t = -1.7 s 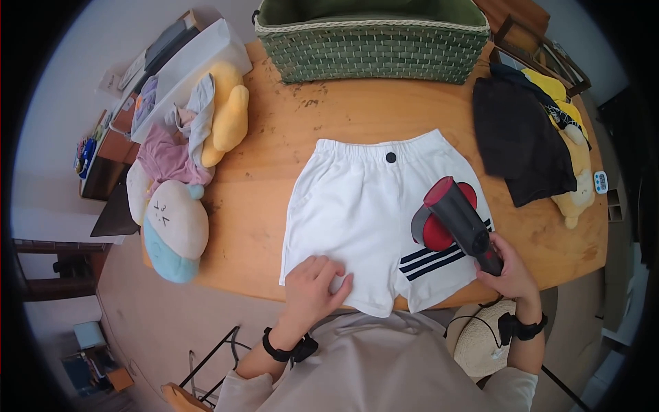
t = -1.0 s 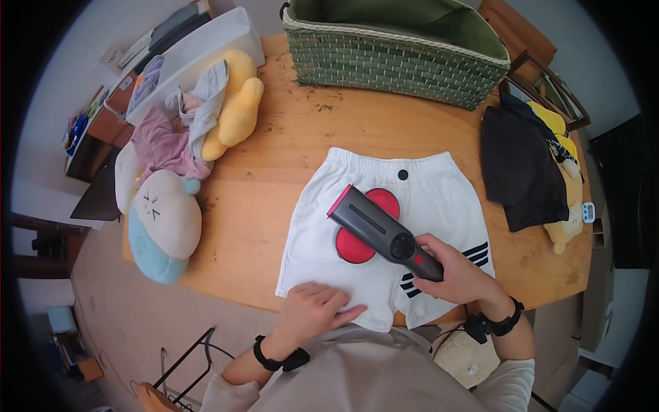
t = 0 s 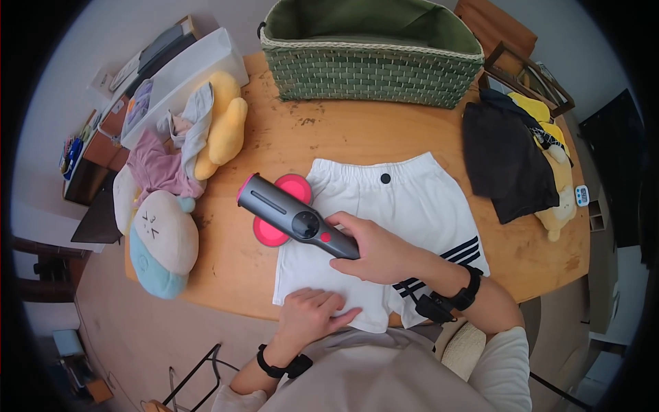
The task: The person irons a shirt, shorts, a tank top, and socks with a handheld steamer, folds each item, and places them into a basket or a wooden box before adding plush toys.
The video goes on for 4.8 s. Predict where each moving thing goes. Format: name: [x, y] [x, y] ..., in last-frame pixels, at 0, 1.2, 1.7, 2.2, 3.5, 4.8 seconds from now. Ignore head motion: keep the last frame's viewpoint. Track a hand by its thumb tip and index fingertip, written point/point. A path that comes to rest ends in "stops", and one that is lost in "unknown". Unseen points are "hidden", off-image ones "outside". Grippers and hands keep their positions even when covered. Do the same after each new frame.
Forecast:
grey and red handheld steamer: [290, 214] [302, 179] [442, 204] [444, 175] [485, 265] [541, 248]
left hand: [357, 307]/[333, 311] [356, 308]/[333, 311] [340, 300]/[329, 306] [332, 236]/[320, 209] [342, 245]/[326, 191] [268, 235]/[252, 204]
right hand: [337, 266]/[330, 231] [339, 230]/[335, 194] [435, 272]/[445, 230] [436, 228]/[446, 198] [500, 320]/[501, 281] [546, 285]/[532, 270]

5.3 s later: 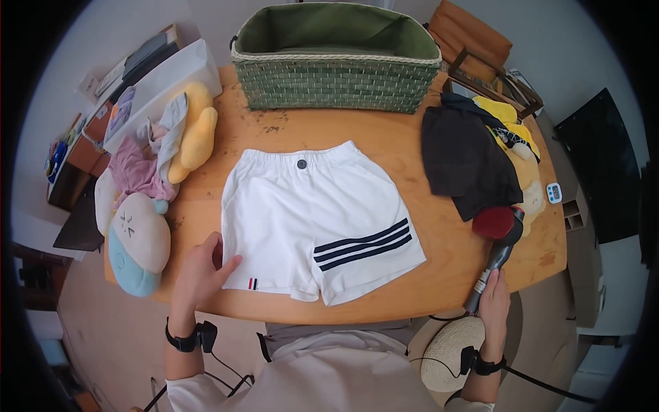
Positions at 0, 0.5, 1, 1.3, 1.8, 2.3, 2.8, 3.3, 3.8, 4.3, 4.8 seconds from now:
white shorts with navy stripes: [314, 221] [311, 221] [313, 223] [329, 216] [354, 234] [365, 274] [359, 261] [363, 241] [358, 246] [352, 239] [352, 239]
grey and red handheld steamer: [500, 242] [499, 232] [499, 232] [499, 232] [499, 232] [499, 232] [499, 232] [499, 232] [499, 231] [493, 256] [364, 243]
left hand: [237, 262]/[226, 246] [212, 271]/[217, 261] [220, 271]/[232, 266] [244, 225]/[240, 208] [266, 205]/[269, 189] [288, 267]/[295, 252] [300, 279]/[275, 264] [315, 200]/[317, 171] [318, 241]/[340, 196] [311, 222]/[323, 192] [293, 284]/[290, 281]
right hand: [496, 270]/[494, 271] [423, 277]/[434, 267] [263, 311]/[269, 252] [310, 270]/[315, 233] [402, 286]/[401, 265] [434, 275]/[435, 257] [400, 305]/[405, 272] [389, 335]/[392, 318] [484, 249]/[488, 249] [476, 294]/[491, 264] [393, 286]/[391, 242]

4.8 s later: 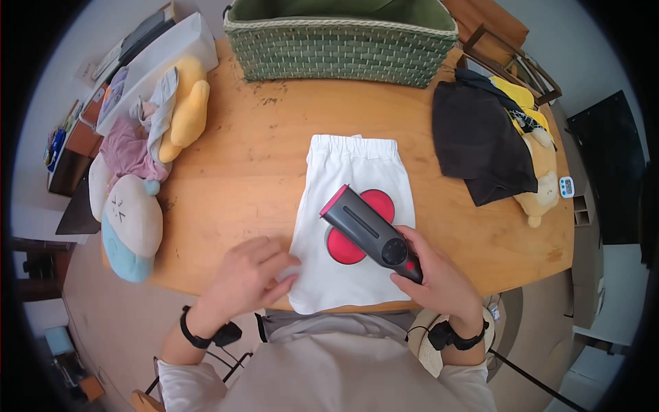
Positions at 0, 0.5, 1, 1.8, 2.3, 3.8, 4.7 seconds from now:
grey and red handheld steamer: [366, 229] [348, 233] [305, 223] [394, 257] [436, 272] [369, 193] [436, 147]
left hand: [287, 270]/[284, 267] [297, 292]/[291, 284] [298, 298]/[295, 287] [299, 289]/[297, 266] [302, 291]/[295, 276] stops
right hand: [395, 277]/[396, 228] [382, 284]/[385, 231] [341, 272]/[341, 221] [425, 299]/[422, 247] [442, 308]/[445, 262] [376, 247]/[387, 198] [425, 194]/[442, 158]

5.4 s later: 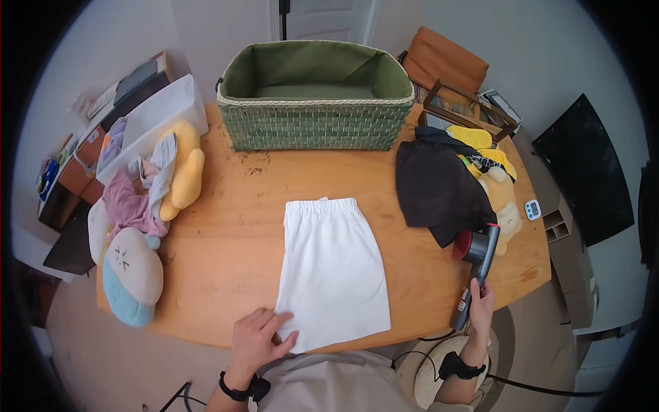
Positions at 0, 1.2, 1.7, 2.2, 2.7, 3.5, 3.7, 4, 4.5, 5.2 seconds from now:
white shorts with navy stripes: [332, 274] [332, 277] [327, 299] [328, 313] [324, 303] [332, 348] [338, 360] [337, 314] [267, 190] [267, 190]
light grey garment: [157, 170] [157, 170] [157, 170] [157, 170] [157, 170] [157, 170] [157, 170] [157, 170] [156, 157] [356, 270]
left hand: [293, 331]/[288, 319] [290, 345]/[287, 337] [277, 354]/[289, 341] [274, 334]/[277, 325] [279, 320]/[272, 300] [290, 344]/[289, 342] [288, 330]/[296, 316] [314, 326]/[302, 285] [186, 190]/[167, 159] [324, 335]/[321, 310]
right hand: [475, 279]/[470, 286] [382, 331]/[372, 311] [388, 348]/[370, 332] [380, 324]/[381, 317] [369, 309]/[380, 290] [371, 351]/[365, 332] [380, 319]/[374, 304] [391, 301]/[377, 283] [359, 325]/[368, 312] [355, 333]/[394, 310]

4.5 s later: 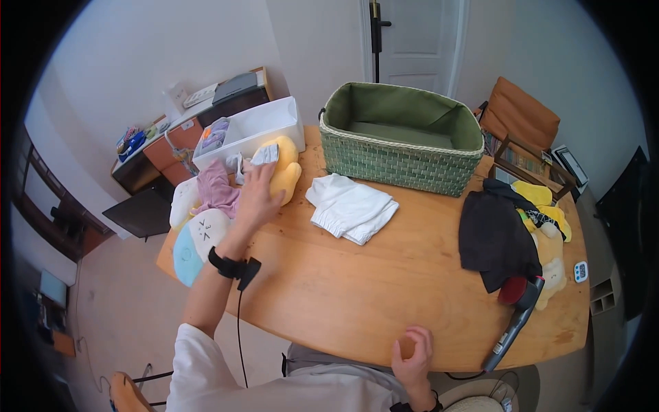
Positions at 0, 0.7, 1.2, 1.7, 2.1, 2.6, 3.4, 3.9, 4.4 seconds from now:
white shorts with navy stripes: [350, 208] [350, 208] [341, 196] [340, 197] [340, 197] [340, 197] [356, 216] [383, 202] [369, 251]
light grey garment: [257, 160] [408, 292] [425, 308] [423, 307] [423, 307] [434, 282] stops
pink shirt: [216, 187] [216, 187] [216, 187] [225, 194] [228, 190] [419, 304] [416, 310] stops
green woven basket: [402, 138] [402, 138] [402, 138] [402, 138] [402, 138] [402, 138] [402, 138] [400, 136] [382, 172]
left hand: [281, 193]/[270, 164] [369, 325]/[373, 306] [339, 227]/[343, 208] [221, 184]/[216, 171] [219, 168]/[213, 170] [333, 314]/[344, 302] [336, 220]/[357, 188] [364, 177]/[376, 146] [337, 238]/[354, 201]
right hand: [397, 342]/[409, 332] [391, 347]/[431, 332] [388, 341]/[404, 334] [388, 340]/[404, 336] [388, 340]/[405, 335] [392, 343]/[435, 327] [390, 343]/[413, 327] stops

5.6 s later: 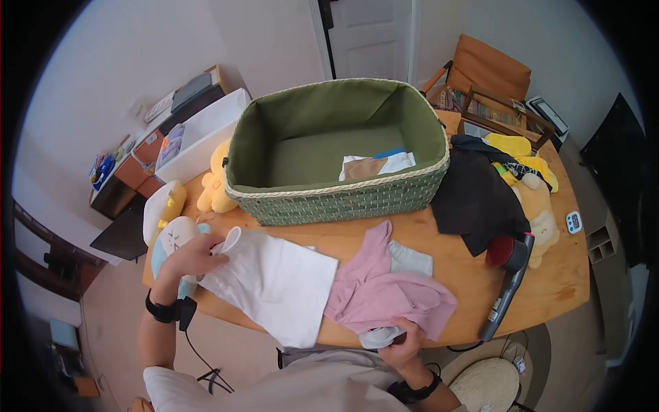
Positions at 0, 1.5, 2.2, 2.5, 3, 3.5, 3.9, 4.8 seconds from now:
white shorts with navy stripes: [276, 283] [340, 105] [383, 115] stops
light grey garment: [409, 264] [412, 263] [413, 263] [411, 262] [410, 263] [404, 271] [420, 290] [333, 175]
pink shirt: [386, 294] [386, 294] [386, 294] [386, 294] [386, 294] [386, 300] [278, 223] [286, 275]
green woven basket: [336, 154] [336, 154] [342, 147] [353, 125] [359, 108] stops
left hand: [227, 261]/[231, 247] [341, 79]/[347, 69] [322, 209]/[333, 180] [324, 156]/[339, 136] [358, 191]/[357, 168] [341, 297]/[336, 286] [208, 165]/[250, 152] [277, 270]/[287, 252]
right hand: [372, 332]/[392, 320] [368, 335]/[383, 317] [368, 334]/[385, 317] [370, 333]/[382, 320] [373, 333]/[381, 329] [391, 324]/[405, 327] [452, 288]/[447, 288] [324, 231]/[335, 219]

